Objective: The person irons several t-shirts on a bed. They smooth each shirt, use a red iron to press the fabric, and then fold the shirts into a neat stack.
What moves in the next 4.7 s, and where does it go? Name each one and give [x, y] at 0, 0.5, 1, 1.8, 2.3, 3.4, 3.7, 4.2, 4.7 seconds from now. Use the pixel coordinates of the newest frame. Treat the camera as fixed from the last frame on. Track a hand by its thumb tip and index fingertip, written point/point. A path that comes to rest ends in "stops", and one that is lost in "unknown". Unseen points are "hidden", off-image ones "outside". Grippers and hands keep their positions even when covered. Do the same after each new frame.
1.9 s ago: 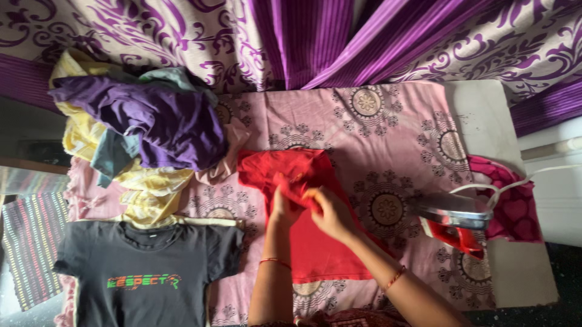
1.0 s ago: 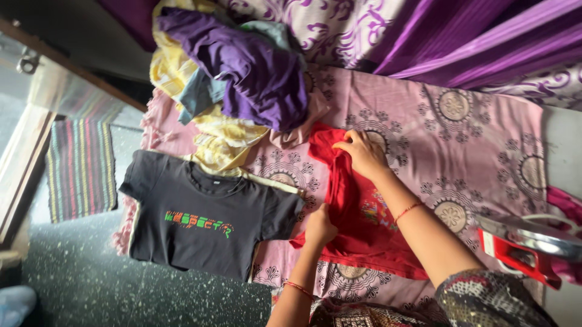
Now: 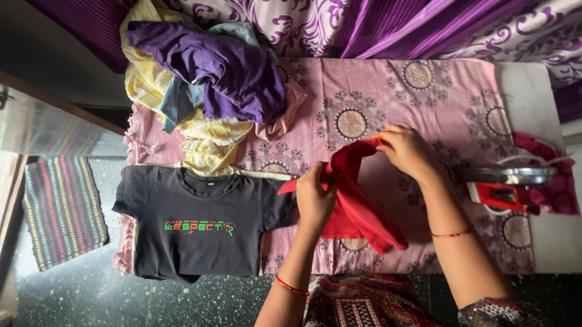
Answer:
red t-shirt: [353, 200] [327, 221] [227, 308] [150, 283] [194, 229] [190, 230] [190, 228] [174, 221] [174, 221]
purple t-shirt: [218, 71] [218, 71] [218, 71] [218, 71] [218, 71] [218, 71] [218, 71] [215, 64] [205, 70]
left hand: [338, 174]/[328, 171] [291, 217]/[289, 207] [167, 324]/outside [99, 238]/[81, 237] [153, 189]/[142, 181] [148, 201]/[125, 186] [141, 191]/[115, 177] [213, 111]/[204, 99] [205, 110]/[176, 87]
right hand: [378, 148]/[376, 138] [389, 172]/[386, 171] [316, 304]/[324, 274] [205, 245]/[218, 240] [246, 206]/[255, 191] [227, 211]/[244, 188] [241, 201]/[256, 181] [223, 107]/[228, 90] [221, 105]/[217, 102]

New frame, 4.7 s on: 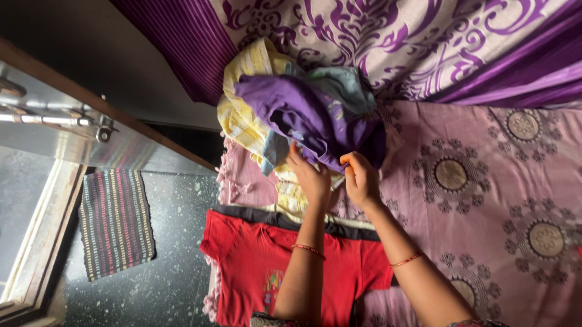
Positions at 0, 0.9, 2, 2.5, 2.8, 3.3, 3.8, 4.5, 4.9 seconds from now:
purple t-shirt: [314, 120] [389, 228] [481, 199] [471, 227] [472, 224] [458, 232] [441, 223] [455, 192] [459, 198]
left hand: [320, 165]/[296, 143] [334, 244]/[339, 230] [448, 258]/[452, 243] [451, 291]/[441, 282] [480, 276]/[469, 263] [448, 168]/[442, 153] [415, 143]/[422, 138] [444, 140]/[446, 122] [459, 241]/[447, 214]
right hand: [349, 166]/[344, 162] [500, 286]/[503, 279] [560, 264]/[545, 259] [521, 301]/[524, 299] [494, 279]/[492, 264] [519, 176]/[537, 167] [502, 154]/[497, 149] [508, 137]/[522, 118] [505, 250]/[516, 228]

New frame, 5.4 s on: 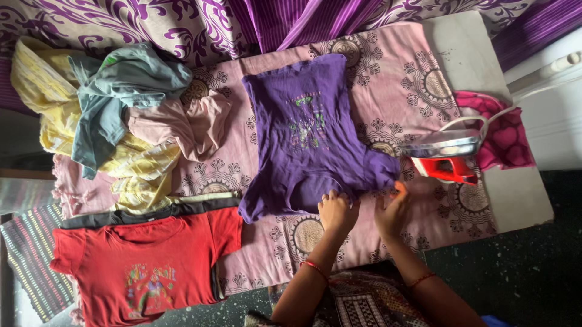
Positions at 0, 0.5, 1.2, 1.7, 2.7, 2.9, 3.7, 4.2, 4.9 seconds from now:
purple t-shirt: [307, 141] [312, 139] [320, 144] [313, 142] [305, 145] [305, 145] [314, 144] [320, 148] [316, 145]
left hand: [358, 203]/[345, 201] [362, 194]/[339, 184] [357, 212]/[346, 187] [256, 213]/[241, 219] [278, 211]/[275, 188] [287, 212]/[274, 187] [349, 187]/[333, 170] [360, 213]/[348, 186] [287, 216]/[289, 203]
right hand: [380, 197]/[395, 183] [382, 187]/[387, 182] [365, 203]/[370, 177] [311, 215]/[313, 198] [306, 221]/[302, 213] [308, 221]/[301, 212] [405, 185]/[411, 178] [354, 199]/[355, 174] [361, 200]/[355, 190]

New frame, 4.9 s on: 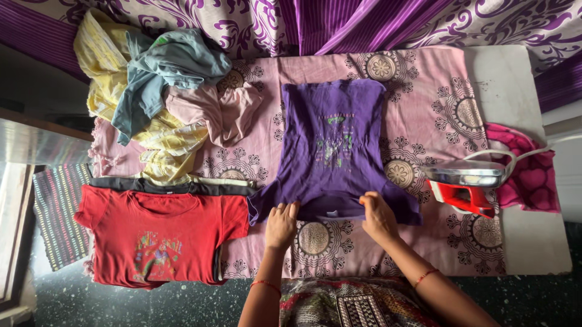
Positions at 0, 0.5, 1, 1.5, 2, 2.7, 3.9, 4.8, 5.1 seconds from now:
red clothes iron: [464, 185] [464, 185] [464, 185] [464, 185] [456, 182] [400, 158] [331, 179] [308, 196] [307, 193]
left hand: [293, 215]/[297, 203] [331, 202]/[325, 178] [322, 190]/[307, 165] [386, 189]/[387, 176] [479, 215]/[463, 195] [413, 173]/[407, 159] [279, 209]/[268, 197] [245, 201]/[238, 205] [244, 201]/[240, 207]
right hand: [367, 213]/[362, 201] [330, 197]/[338, 171] [332, 182]/[345, 156] [389, 192]/[398, 187] [471, 202]/[455, 193] [415, 165]/[405, 157] [322, 174]/[336, 152] [297, 202]/[299, 190] [295, 194]/[300, 182]

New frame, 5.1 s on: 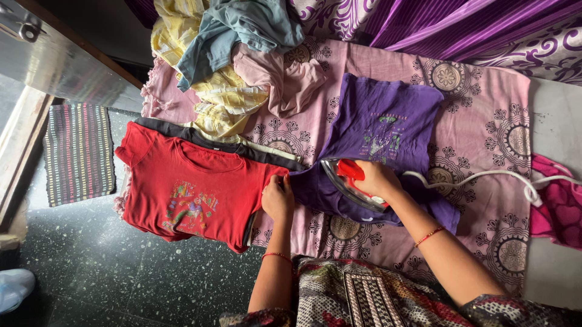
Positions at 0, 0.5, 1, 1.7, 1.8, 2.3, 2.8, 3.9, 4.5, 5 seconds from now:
purple t-shirt: [380, 147] [380, 153] [379, 152] [375, 152] [375, 152] [375, 152] [387, 147] [396, 136] stops
red clothes iron: [355, 183] [351, 194] [340, 191] [329, 189] [326, 192] [329, 193] [359, 188] [364, 168] [359, 131] [375, 154]
left hand: [287, 177]/[281, 182] [294, 179]/[291, 178] [283, 186]/[277, 165] [281, 192]/[284, 169] [278, 192]/[281, 169] [280, 179]/[277, 177] [311, 177]/[310, 158] [331, 184]/[324, 160] [333, 182]/[326, 157] [348, 177]/[341, 155]
right hand: [347, 181]/[353, 171] [350, 197]/[347, 187] [335, 195]/[338, 183] [323, 194]/[326, 180] [325, 196]/[322, 184] [332, 198]/[326, 188] [352, 185]/[353, 172] [352, 157]/[359, 156] [350, 123]/[358, 123] [363, 145]/[372, 147]

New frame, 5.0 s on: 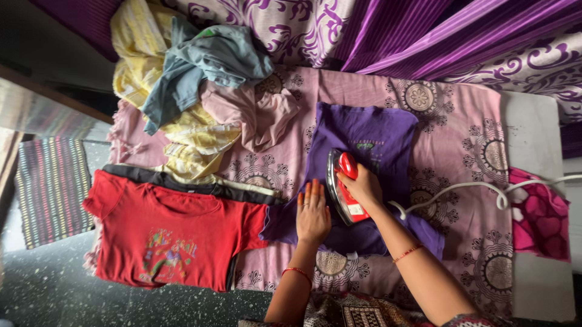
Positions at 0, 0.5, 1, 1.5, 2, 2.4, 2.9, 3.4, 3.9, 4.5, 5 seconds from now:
purple t-shirt: [368, 163] [368, 163] [368, 163] [368, 163] [368, 163] [368, 163] [368, 163] [368, 163] [368, 163] [395, 198] [389, 194]
red clothes iron: [349, 186] [350, 160] [358, 200] [349, 237] [349, 248] [377, 221] [392, 221] [393, 224] [434, 234] [451, 232] [483, 227]
left hand: [326, 207]/[317, 185] [325, 205]/[318, 182] [320, 214]/[312, 192] [299, 232]/[298, 207] [297, 232]/[299, 208] [308, 228]/[308, 205] [344, 238]/[337, 208] [347, 238]/[339, 207] [348, 239]/[342, 209] [404, 254]/[412, 243] [422, 279]/[435, 264]
right hand: [338, 174]/[348, 174] [340, 149]/[350, 150] [349, 191]/[357, 191] [345, 246]/[343, 236] [357, 259]/[342, 249] [369, 212]/[373, 212] [384, 210]/[390, 211] [385, 210]/[396, 211] [429, 222]/[440, 219] [451, 222]/[458, 219] [475, 221]/[485, 209]

